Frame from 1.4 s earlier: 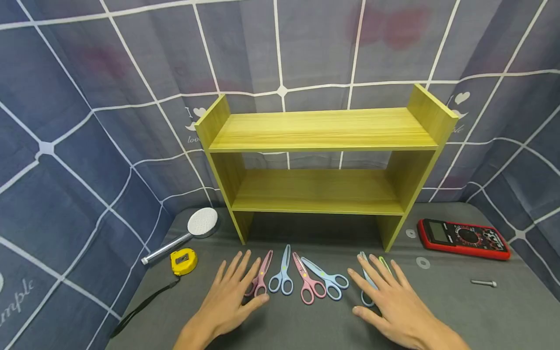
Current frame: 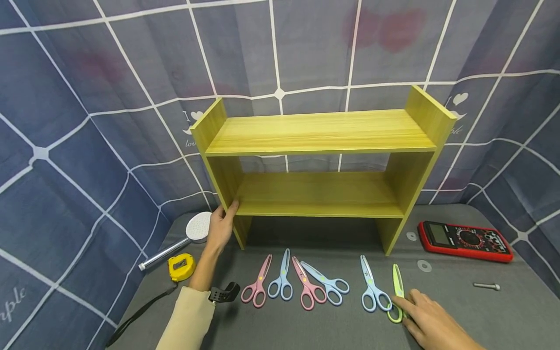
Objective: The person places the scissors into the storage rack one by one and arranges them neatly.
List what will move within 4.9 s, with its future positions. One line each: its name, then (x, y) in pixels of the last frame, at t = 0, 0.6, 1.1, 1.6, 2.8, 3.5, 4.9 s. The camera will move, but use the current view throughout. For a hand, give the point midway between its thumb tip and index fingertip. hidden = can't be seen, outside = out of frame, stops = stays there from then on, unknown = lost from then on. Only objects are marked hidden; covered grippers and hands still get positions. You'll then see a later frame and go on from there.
green scissors: (400, 294) (382, 278) (302, 187) (240, 129) (237, 134) stops
right hand: (398, 318) (380, 298) (303, 206) (240, 130) (254, 185) (345, 292) (360, 303)

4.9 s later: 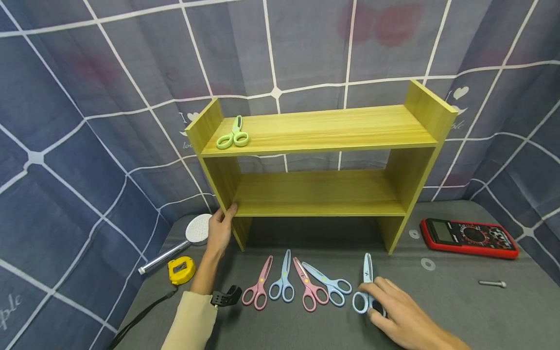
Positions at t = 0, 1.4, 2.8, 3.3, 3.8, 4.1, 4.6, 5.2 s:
light blue scissors: (368, 284) (276, 120) (269, 130) stops
light blue scissors: (329, 283) (329, 283) (329, 283) (328, 282) (342, 289) (348, 294) (349, 299) (333, 236)
right hand: (363, 304) (273, 119) (291, 217) (332, 307) (344, 320) (342, 319) (346, 321) (330, 257)

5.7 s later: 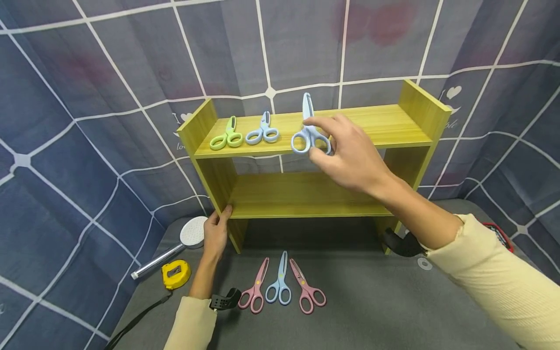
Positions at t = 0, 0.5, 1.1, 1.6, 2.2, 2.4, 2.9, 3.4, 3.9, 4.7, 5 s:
light blue scissors: (309, 127) (296, 128) stops
pink scissors: (305, 287) (305, 287) (305, 287) (305, 287) (305, 286) (304, 286) (305, 288) (314, 287) (318, 229) (334, 105) (331, 124)
right hand: (307, 134) (298, 123) (302, 129) (301, 248) (306, 311) (305, 308) (303, 307) (310, 312) (317, 250) (339, 108) (335, 115)

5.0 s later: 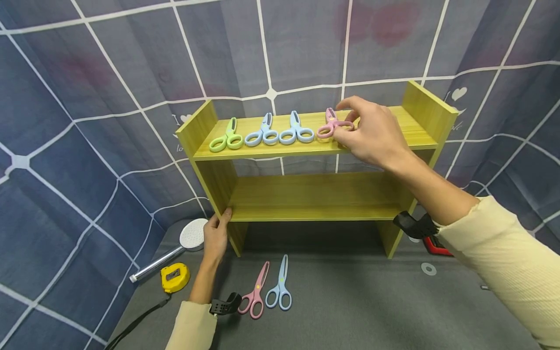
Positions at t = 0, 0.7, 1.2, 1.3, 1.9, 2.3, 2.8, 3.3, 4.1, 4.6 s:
light blue scissors: (281, 285) (281, 285) (281, 285) (281, 285) (280, 284) (284, 287) (291, 298) (316, 285) (376, 120) (367, 121)
right hand: (337, 117) (338, 123) (290, 245) (280, 273) (271, 311) (272, 313) (283, 321) (314, 309) (385, 130) (375, 120)

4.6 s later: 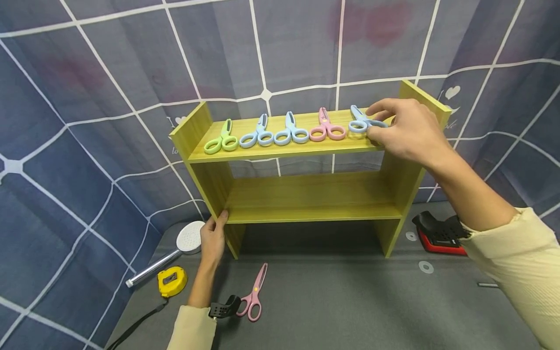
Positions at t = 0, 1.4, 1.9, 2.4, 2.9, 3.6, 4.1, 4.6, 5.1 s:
pink scissors: (254, 294) (254, 294) (256, 294) (276, 309) (304, 294) (415, 144) (410, 133) (399, 122) (392, 120)
right hand: (369, 120) (257, 311) (243, 326) (265, 337) (299, 322) (410, 166) (409, 142) (397, 136) (396, 139)

